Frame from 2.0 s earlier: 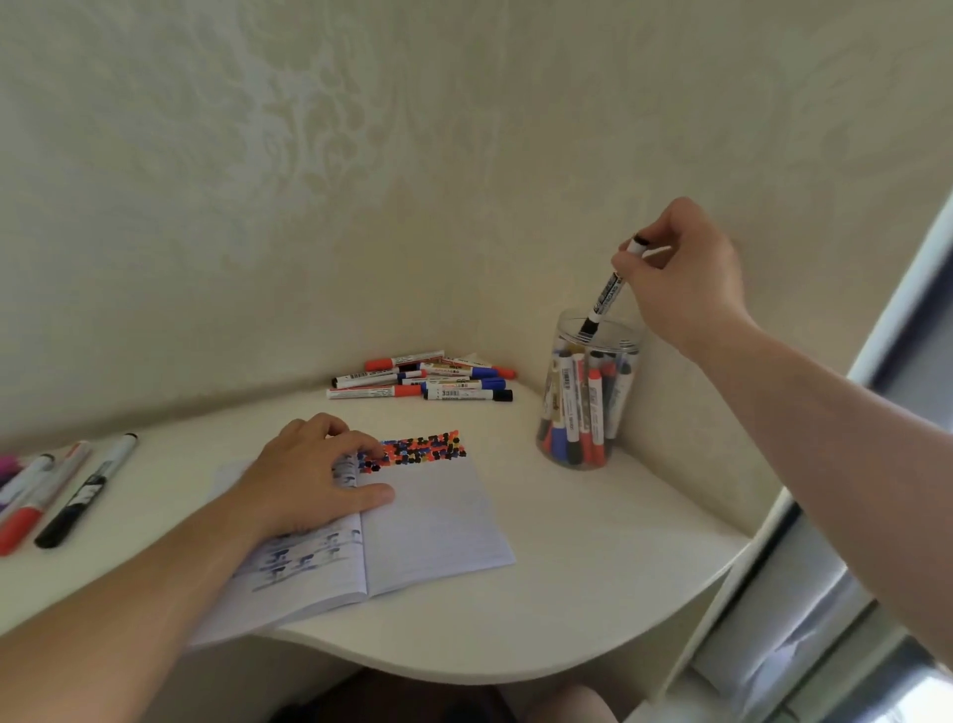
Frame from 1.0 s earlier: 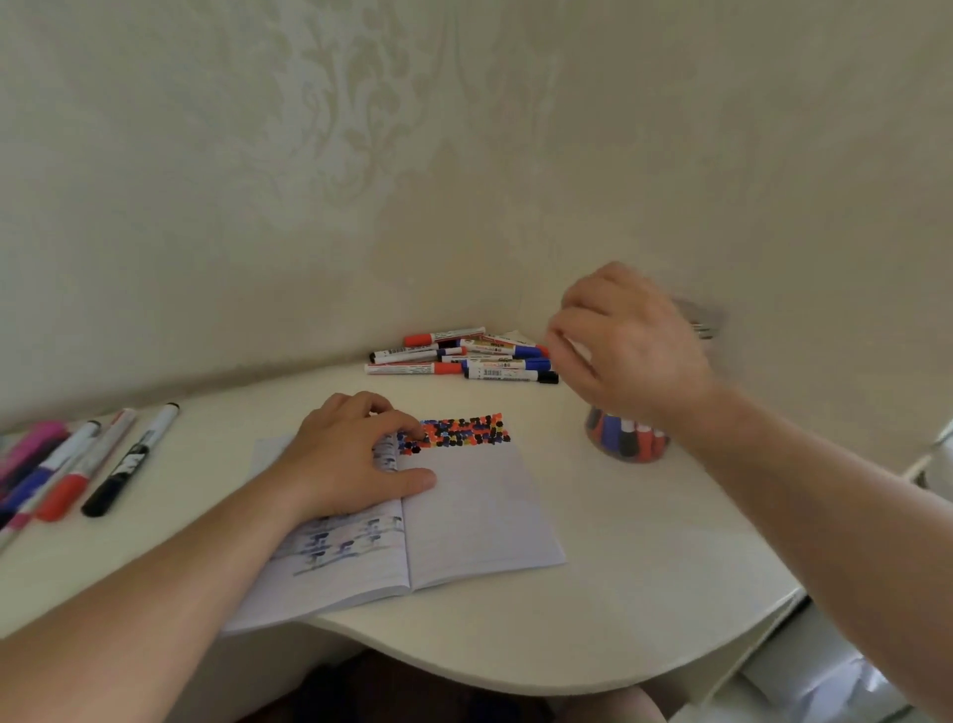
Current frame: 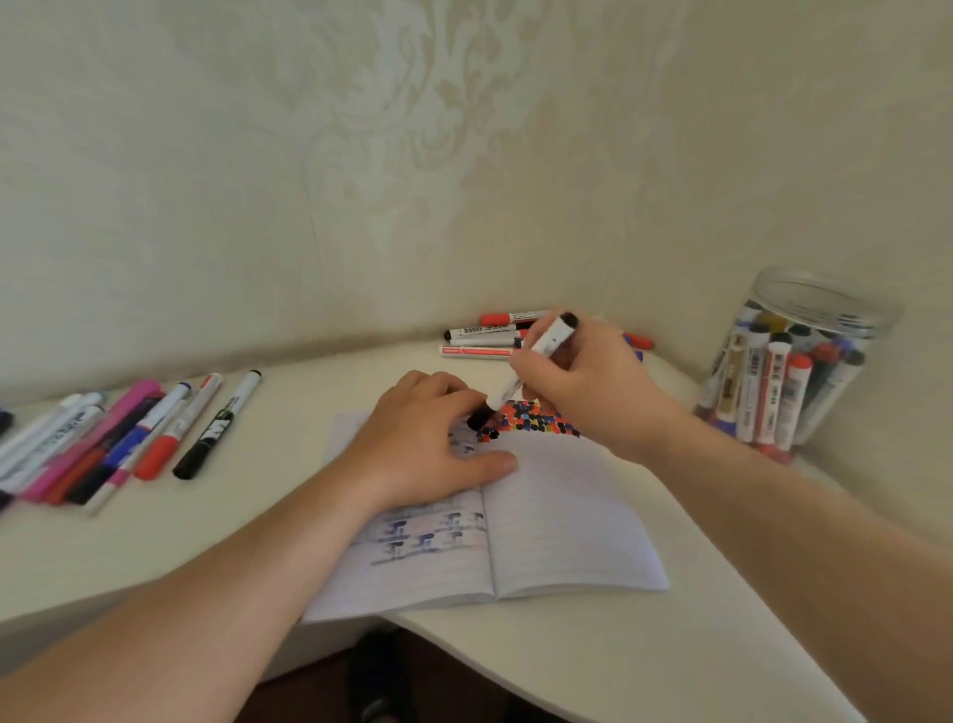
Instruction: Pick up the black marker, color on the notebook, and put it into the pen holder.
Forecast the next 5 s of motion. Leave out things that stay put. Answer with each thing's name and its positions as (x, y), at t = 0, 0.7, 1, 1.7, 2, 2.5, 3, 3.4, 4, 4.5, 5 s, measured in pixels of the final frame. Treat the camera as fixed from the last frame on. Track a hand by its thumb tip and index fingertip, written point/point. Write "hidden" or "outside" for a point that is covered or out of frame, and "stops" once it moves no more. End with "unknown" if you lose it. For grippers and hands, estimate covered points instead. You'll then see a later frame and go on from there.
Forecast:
white marker with black cap: (524, 370) (534, 405) (534, 400) (565, 393) (563, 395) (561, 397) (562, 396) (561, 395) (575, 385) (539, 384) (519, 384)
left hand: (514, 458)/(493, 415) (499, 420)/(494, 412) (486, 433)/(475, 397) (511, 463)/(494, 423) (513, 464)/(495, 423) (511, 464)/(493, 425) (510, 464)/(493, 424) (512, 465)/(494, 422) (498, 423)/(495, 400) (459, 399)/(453, 391) (466, 407)/(469, 385)
right hand: (515, 354)/(522, 360) (486, 406)/(518, 417) (503, 393)/(525, 403) (519, 404)/(537, 415) (523, 409)/(540, 416) (520, 415)/(538, 417) (520, 414)/(537, 416) (521, 412)/(538, 416) (526, 394)/(548, 399) (557, 372)/(527, 377) (526, 383)/(529, 380)

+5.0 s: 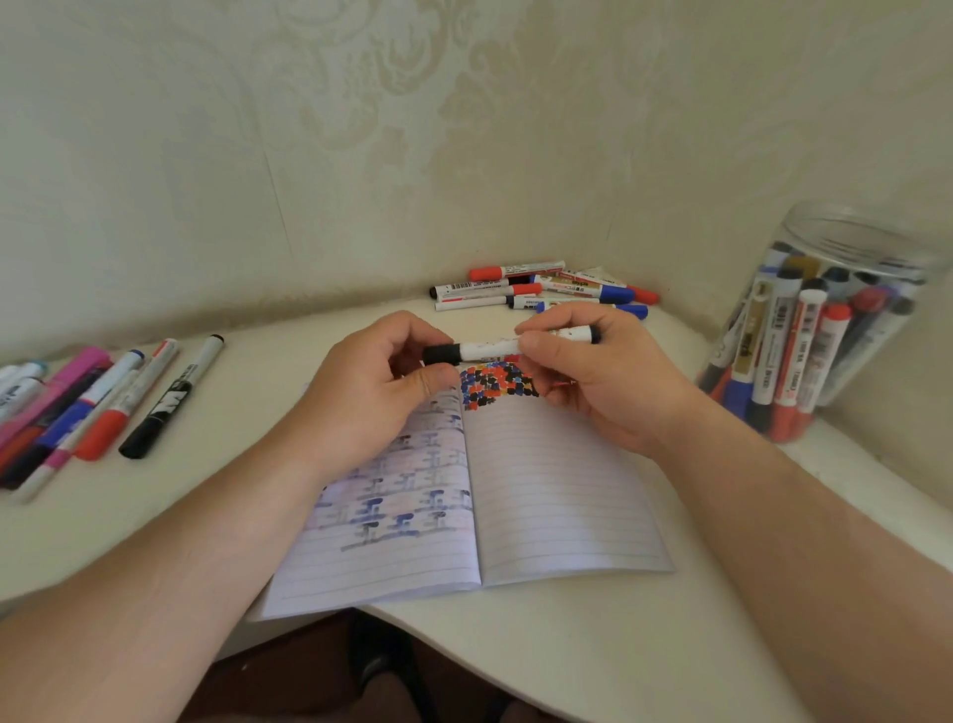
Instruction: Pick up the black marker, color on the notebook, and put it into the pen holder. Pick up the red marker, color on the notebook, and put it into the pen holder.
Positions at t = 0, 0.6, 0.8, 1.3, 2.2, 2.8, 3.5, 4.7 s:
white marker with black cap: (511, 344) (519, 384) (539, 372) (677, 230) (932, 220) hidden hidden hidden
white marker with red cap: (484, 357) (484, 357) (484, 357) (484, 357) (484, 357) (476, 345) (562, 294) (521, 343)
left hand: (452, 372)/(454, 347) (473, 432)/(455, 393) (489, 417)/(467, 388) (464, 398)/(474, 392) (486, 394)/(486, 357) (440, 371)/(467, 362) (457, 367)/(437, 292) (479, 371)/(457, 356)
right hand: (519, 343)/(522, 339) (455, 402)/(528, 403) (480, 389)/(553, 384) (691, 138)/(628, 240) (913, 202)/outside (863, 224)/(858, 224) (537, 313)/(551, 324) (501, 321)/(521, 346)

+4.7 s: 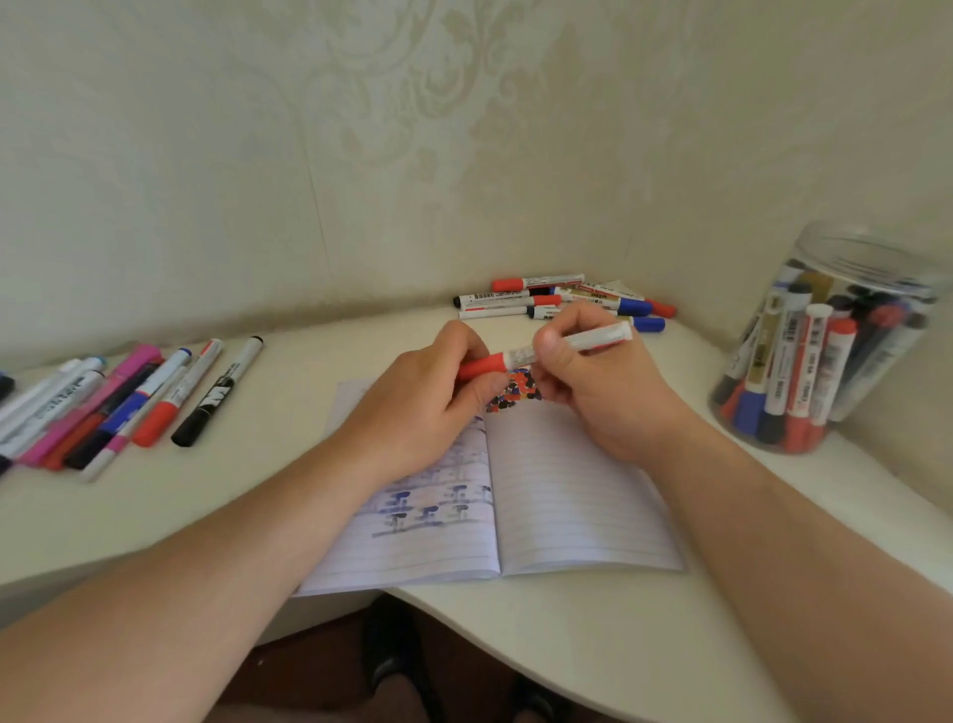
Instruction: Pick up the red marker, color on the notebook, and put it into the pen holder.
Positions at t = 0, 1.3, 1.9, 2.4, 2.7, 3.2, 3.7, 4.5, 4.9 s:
white marker with red cap: (542, 350) (588, 344) (602, 362) (594, 364) (588, 366) (591, 365) (592, 364) (592, 348) (553, 353)
left hand: (502, 376)/(481, 361) (460, 355)/(463, 352) (522, 430)/(515, 391) (523, 430)/(515, 389) (521, 429)/(514, 389) (523, 431)/(515, 392) (523, 431)/(515, 391) (478, 380)/(476, 362) (487, 372)/(483, 365)
right hand: (524, 329)/(542, 353) (603, 356)/(576, 326) (547, 381)/(563, 386) (542, 381)/(561, 387) (541, 388)/(558, 389) (545, 386)/(563, 391) (548, 381)/(564, 388) (545, 341)/(561, 349) (560, 314)/(534, 345)

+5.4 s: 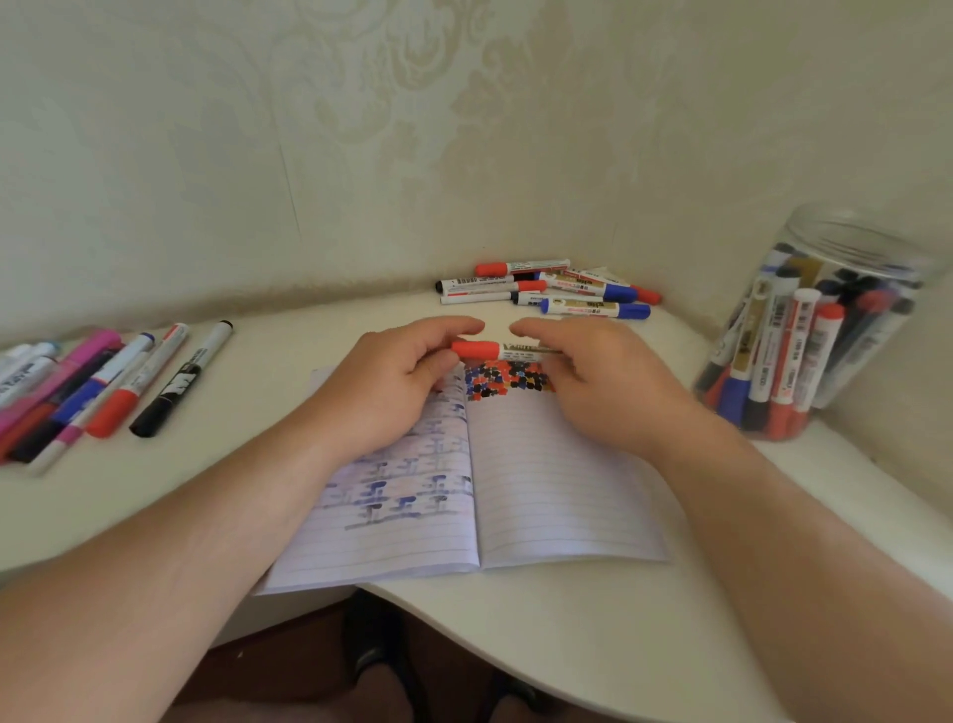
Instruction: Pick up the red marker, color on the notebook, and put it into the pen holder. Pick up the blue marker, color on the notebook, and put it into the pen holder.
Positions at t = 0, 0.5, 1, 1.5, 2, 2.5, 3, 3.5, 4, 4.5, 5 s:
white marker with red cap: (518, 352) (527, 382) (559, 282) outside (905, 219) hidden hidden hidden hidden hidden hidden
white and gold marker with blue cap: (594, 309) (594, 309) (594, 309) (594, 309) (594, 309) (594, 309) (586, 305) (567, 303) (517, 350) (506, 346) (492, 361)
left hand: (453, 353)/(481, 334) (465, 376)/(494, 373) (461, 375)/(489, 382) (471, 375)/(496, 374) (467, 372)/(494, 374) (474, 374)/(499, 374) (476, 370)/(499, 367) (494, 382)/(498, 365) (491, 377)/(478, 348) (452, 342)/(465, 316) (461, 355)/(477, 348)
right hand: (551, 359)/(512, 329) (494, 375)/(542, 383) (547, 277)/(542, 299) outside (923, 195)/outside (856, 179)/(884, 257) (586, 311)/(599, 308) (540, 299)/(566, 307) (502, 339)/(507, 348) (545, 337)/(536, 345) (479, 362)/(499, 370)

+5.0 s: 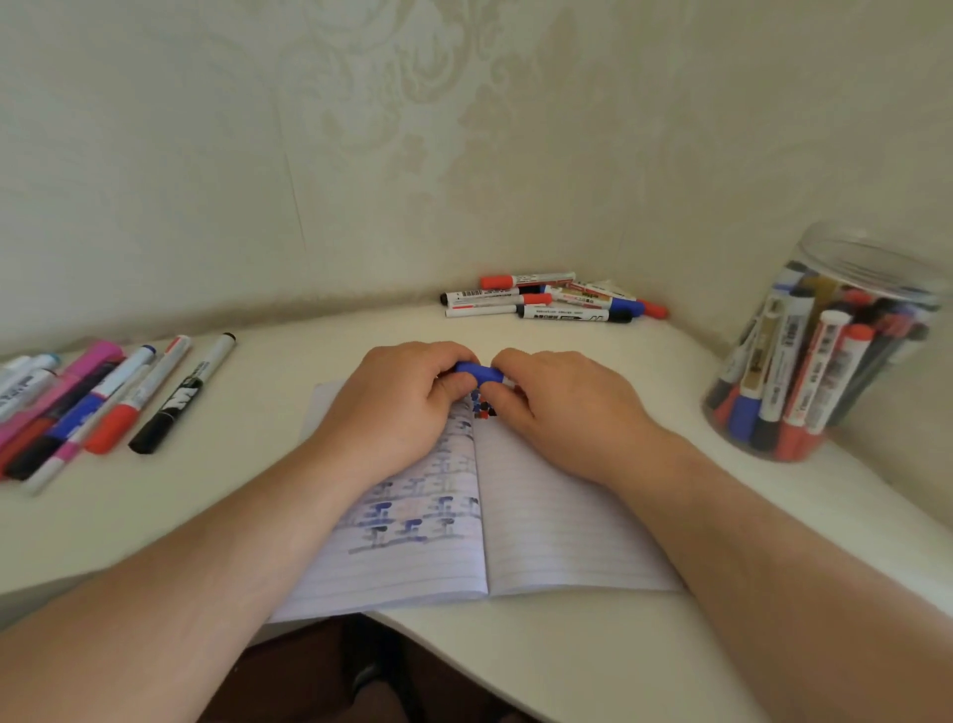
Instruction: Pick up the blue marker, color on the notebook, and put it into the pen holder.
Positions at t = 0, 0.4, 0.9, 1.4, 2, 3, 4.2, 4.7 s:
white and gold marker with blue cap: (497, 377) (499, 383) (496, 383) (592, 319) (596, 365) (578, 373) (582, 372) (587, 354)
left hand: (467, 371)/(483, 364) (471, 377)/(492, 371) (470, 378)/(492, 371) (452, 378)/(460, 374) (515, 440)/(516, 393) (512, 435)/(514, 392) (512, 437)/(512, 392) (468, 377)/(500, 361)
right hand: (486, 379)/(505, 387) (485, 384)/(505, 389) (483, 384)/(499, 378) (592, 363)/(575, 290) (544, 376)/(570, 385) (539, 387)/(563, 394) (541, 389)/(566, 394) (535, 356)/(553, 361)

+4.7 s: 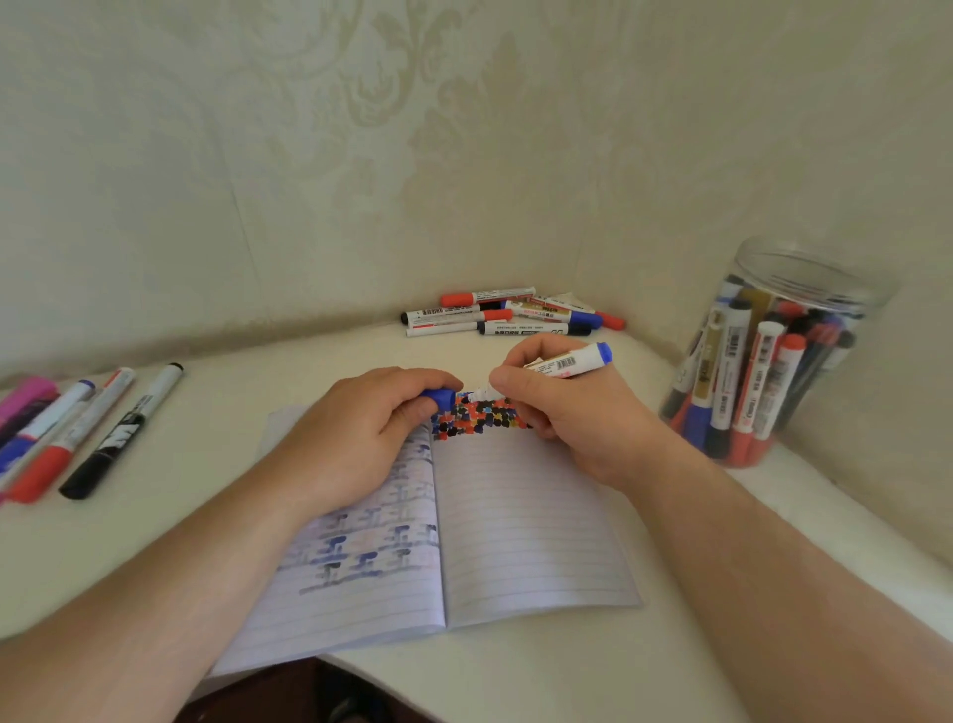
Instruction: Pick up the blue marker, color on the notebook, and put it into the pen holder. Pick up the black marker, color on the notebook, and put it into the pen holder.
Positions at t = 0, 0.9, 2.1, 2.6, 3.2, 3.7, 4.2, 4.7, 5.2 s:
white and gold marker with blue cap: (539, 371) (487, 384) (893, 120) (814, 256) hidden hidden hidden hidden hidden
white marker with black cap: (533, 328) (533, 328) (533, 328) (533, 328) (533, 328) (533, 328) (525, 345) (495, 384) (473, 393)
left hand: (425, 397)/(457, 380) (426, 393)/(457, 365) (428, 430)/(469, 418) (425, 425)/(473, 425) (424, 418)/(470, 416) (428, 416)/(471, 411) (424, 408)/(464, 409) (453, 405)/(457, 387) (447, 406)/(418, 388)
right hand: (489, 375)/(507, 379) (522, 348)/(506, 371) outside (801, 243)/(830, 222) (736, 297)/(813, 326) (568, 334)/(549, 321) (517, 351)/(525, 346) (504, 369)/(518, 373) (503, 388)/(502, 386)

